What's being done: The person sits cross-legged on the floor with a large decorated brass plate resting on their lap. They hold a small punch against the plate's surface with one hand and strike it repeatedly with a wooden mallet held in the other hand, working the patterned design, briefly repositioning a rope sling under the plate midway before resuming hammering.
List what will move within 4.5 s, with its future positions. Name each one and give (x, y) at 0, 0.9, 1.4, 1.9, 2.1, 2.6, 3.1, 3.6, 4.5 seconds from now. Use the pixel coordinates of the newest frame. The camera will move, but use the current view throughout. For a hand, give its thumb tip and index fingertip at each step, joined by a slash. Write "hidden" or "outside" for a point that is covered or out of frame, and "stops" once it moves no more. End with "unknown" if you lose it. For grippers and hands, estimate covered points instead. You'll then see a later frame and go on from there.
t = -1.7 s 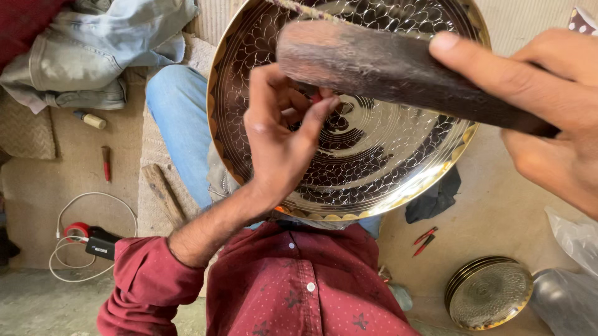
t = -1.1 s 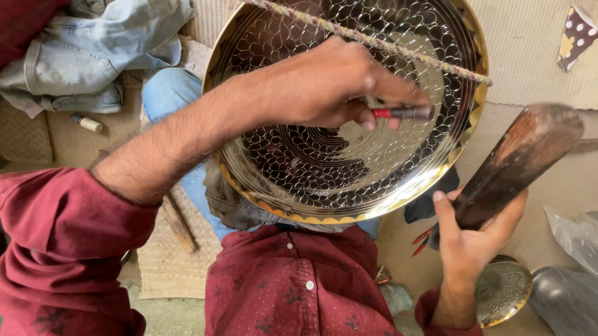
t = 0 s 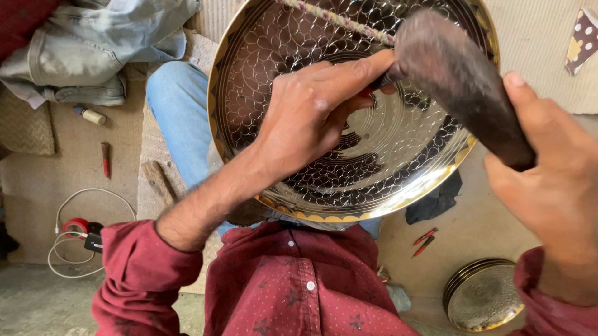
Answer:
dark wooden mallet: (469, 91) (431, 58) (445, 28) (441, 28) (557, 30) (512, 110) (528, 202) (557, 154) (523, 122)
small metal punch with red band: (381, 81) (318, 88) (321, 74) (323, 71) (332, 69) (398, 87) (403, 108) (395, 88) (414, 99)
left hand: (351, 98)/(389, 59) (332, 94)/(312, 71) (341, 80)/(315, 60) (342, 81)/(316, 61) (348, 80)/(331, 48) (380, 107)/(423, 60) (379, 116)/(440, 94) (379, 106)/(420, 56) (387, 116)/(439, 82)
right hand: (493, 143)/(538, 90) (540, 91)/(463, 22) (542, 92)/(529, 19) (540, 87)/(486, 6) (531, 90)/outside (477, 161)/(537, 118) (464, 192)/(575, 181) (491, 169)/(538, 148) (470, 170)/(538, 140)

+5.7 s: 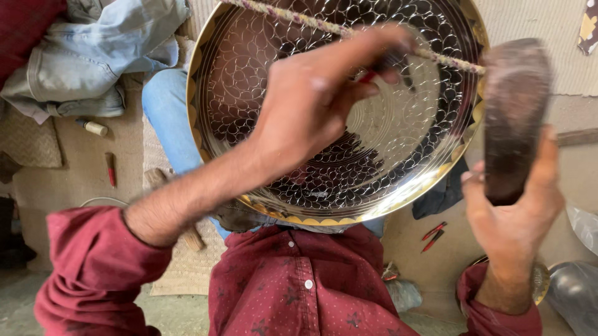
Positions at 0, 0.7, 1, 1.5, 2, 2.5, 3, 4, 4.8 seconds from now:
dark wooden mallet: (514, 123) (562, 40) (551, 53) (481, 86) (491, 76) (503, 66) (494, 108) (501, 160) (584, 125)
small metal punch with red band: (378, 67) (352, 69) (367, 69) (380, 82) (339, 80) (379, 84) (396, 98) (394, 71) (380, 51)
left hand: (368, 90)/(397, 47) (359, 83)/(349, 43) (369, 87)/(376, 38) (370, 91)/(387, 55) (353, 91)/(336, 59) (372, 102)/(386, 57) (382, 115)/(419, 72) (379, 94)/(423, 55) (363, 68)/(388, 14)
right hand: (478, 172)/(542, 135) (532, 102)/(551, 71) (532, 118)/(545, 92) (501, 147)/(539, 95) (534, 117)/(562, 45) (526, 124)/(550, 55) (517, 168)/(552, 143) (433, 192)/(500, 161) (515, 150)/(547, 141)

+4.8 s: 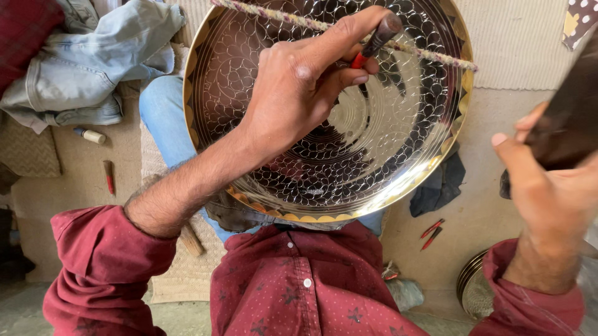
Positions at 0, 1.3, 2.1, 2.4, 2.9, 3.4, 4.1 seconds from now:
dark wooden mallet: (570, 117) (483, 52) (467, 81) (511, 81) (466, 86) (491, 78) (484, 85)
small metal punch with red band: (369, 50) (363, 63) (343, 93) (349, 96) (353, 98) (353, 99) (350, 104)
left hand: (353, 69)/(374, 15) (359, 81)/(372, 31) (343, 109)/(350, 70) (339, 111)/(356, 73) (344, 112)/(360, 71) (341, 117)/(360, 78) (343, 121)/(360, 81)
right hand: (506, 144)/(536, 134) (503, 114)/(522, 111) (480, 124)/(513, 80) (497, 135)/(543, 102) (492, 138)/(524, 87) (470, 144)/(493, 72) (470, 150)/(501, 89)

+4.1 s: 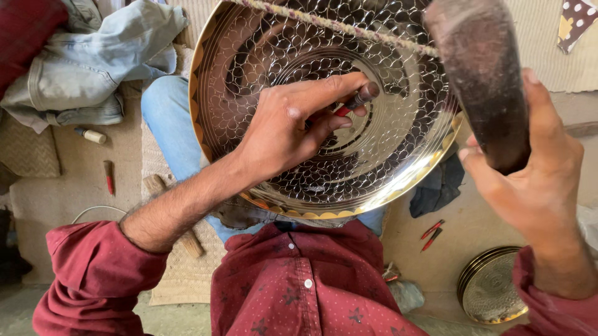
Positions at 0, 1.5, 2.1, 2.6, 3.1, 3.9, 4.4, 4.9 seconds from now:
dark wooden mallet: (484, 84) (488, 203) (504, 230) (463, 186) (481, 193) (423, 178) (495, 199) (500, 189)
small metal punch with red band: (352, 103) (406, 143) (402, 142) (389, 116) (376, 126) (373, 133) (373, 130) (370, 125)
left hand: (344, 120)/(362, 80) (379, 146)/(446, 146) (373, 147)/(439, 145) (359, 129)/(421, 101) (349, 137)/(411, 127) (347, 139)/(405, 133) (348, 140)/(405, 132) (351, 140)/(402, 127)
right hand: (470, 149)/(501, 88) (417, 203)/(484, 204) (425, 205)/(491, 212) (411, 203)/(474, 192) (419, 202)/(493, 202) (404, 214)/(458, 201) (409, 210)/(471, 195) (409, 205)/(472, 189)

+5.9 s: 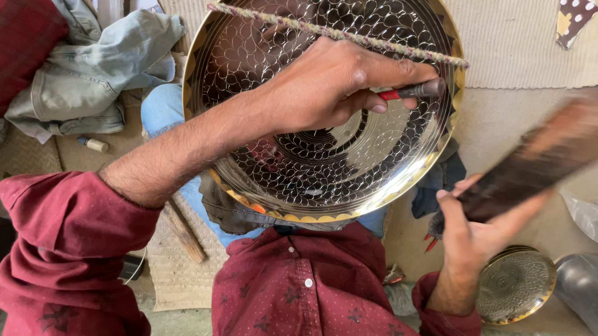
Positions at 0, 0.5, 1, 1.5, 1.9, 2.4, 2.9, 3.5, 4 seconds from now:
dark wooden mallet: (528, 168) (473, 122) (484, 114) (477, 118) (472, 143) (463, 147) (440, 140) (492, 121) (493, 57)
small metal punch with red band: (406, 91) (405, 91) (399, 90) (388, 73) (362, 104) (367, 114) (366, 117) (362, 115) (284, 57)
left hand: (376, 104)/(432, 73) (377, 106)/(431, 67) (375, 104)/(427, 66) (373, 96)/(410, 52) (346, 120)/(383, 80) (343, 126)/(389, 96) (333, 126)/(389, 97) (344, 132)/(383, 98) (309, 70)/(273, 38)
right hand: (447, 194)/(543, 181) (458, 174)/(534, 131) (456, 175)/(532, 131) (453, 174)/(511, 128) (440, 185)/(496, 155) (442, 185)/(498, 155) (436, 185)/(494, 139) (444, 175)/(504, 127) (485, 122)/(544, 77)

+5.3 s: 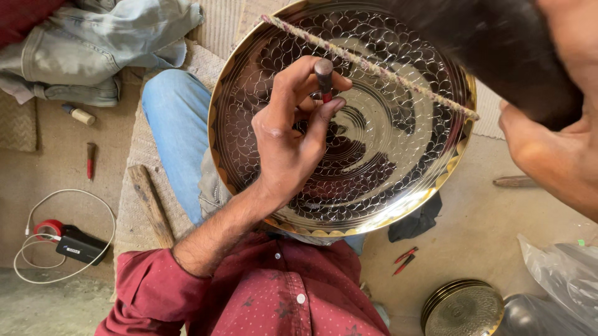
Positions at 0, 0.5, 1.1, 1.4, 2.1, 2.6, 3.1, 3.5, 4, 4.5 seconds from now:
dark wooden mallet: (500, 51) (416, 66) (420, 72) (434, 71) (431, 99) (429, 92) (449, 87) (510, 145) (447, 223) (450, 234)
small metal punch with red band: (325, 86) (324, 92) (330, 114) (335, 115) (337, 117) (338, 116) (341, 116) (340, 81) (403, 139) (392, 153)
left hand: (333, 96)/(320, 60) (331, 98)/(314, 68) (339, 125)/(324, 98) (344, 126)/(331, 98) (344, 125)/(334, 94) (344, 125)/(335, 96) (346, 128)/(339, 98) (345, 98)/(346, 65) (385, 139)/(425, 133) (379, 147)/(417, 162)
right hand: (515, 106)/(505, 34) (527, 111)/(472, 40) (517, 121)/(469, 55) (533, 116)/(493, 54) (517, 142)/(480, 73) (512, 146)/(479, 73) (506, 146)/(476, 67) (451, 180)/(521, 149) (384, 226)/(431, 218) (390, 233)/(450, 240)

